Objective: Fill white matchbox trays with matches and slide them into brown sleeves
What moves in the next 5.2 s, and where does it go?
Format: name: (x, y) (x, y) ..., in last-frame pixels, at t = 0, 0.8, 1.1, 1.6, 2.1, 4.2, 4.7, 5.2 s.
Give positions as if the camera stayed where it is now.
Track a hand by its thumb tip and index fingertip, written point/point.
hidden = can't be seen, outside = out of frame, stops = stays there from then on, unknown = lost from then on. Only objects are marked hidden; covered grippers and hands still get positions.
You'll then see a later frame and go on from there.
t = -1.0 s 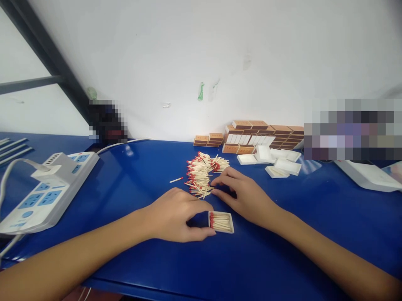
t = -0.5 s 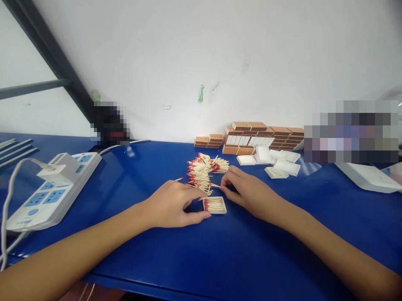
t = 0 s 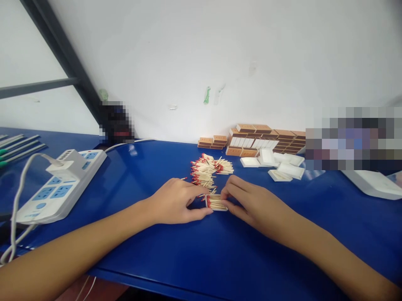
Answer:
white matchbox tray with matches: (217, 203) (218, 205) (219, 208) (218, 206) (216, 201) (218, 199) (212, 177) (214, 178)
brown matchbox sleeve: (300, 134) (300, 134) (300, 134) (300, 134) (300, 134) (305, 129) (237, 167) (239, 172)
small bunch of red-tipped matches: hidden hidden (225, 169) (227, 170) (214, 195) hidden hidden hidden
left hand: (211, 210)/(210, 197) (211, 213)/(211, 201) (212, 216)/(212, 202) (212, 214)/(212, 201) (211, 209)/(210, 197) (210, 207)/(210, 193) (207, 187)/(206, 173) (207, 187)/(209, 172)
right hand: (227, 200)/(225, 202) (225, 201)/(225, 205) (232, 172)/(230, 167) (237, 170)/(235, 171) (224, 197)/(221, 197) (310, 129)/(313, 134) (243, 168)/(249, 182) (240, 174)/(250, 186)

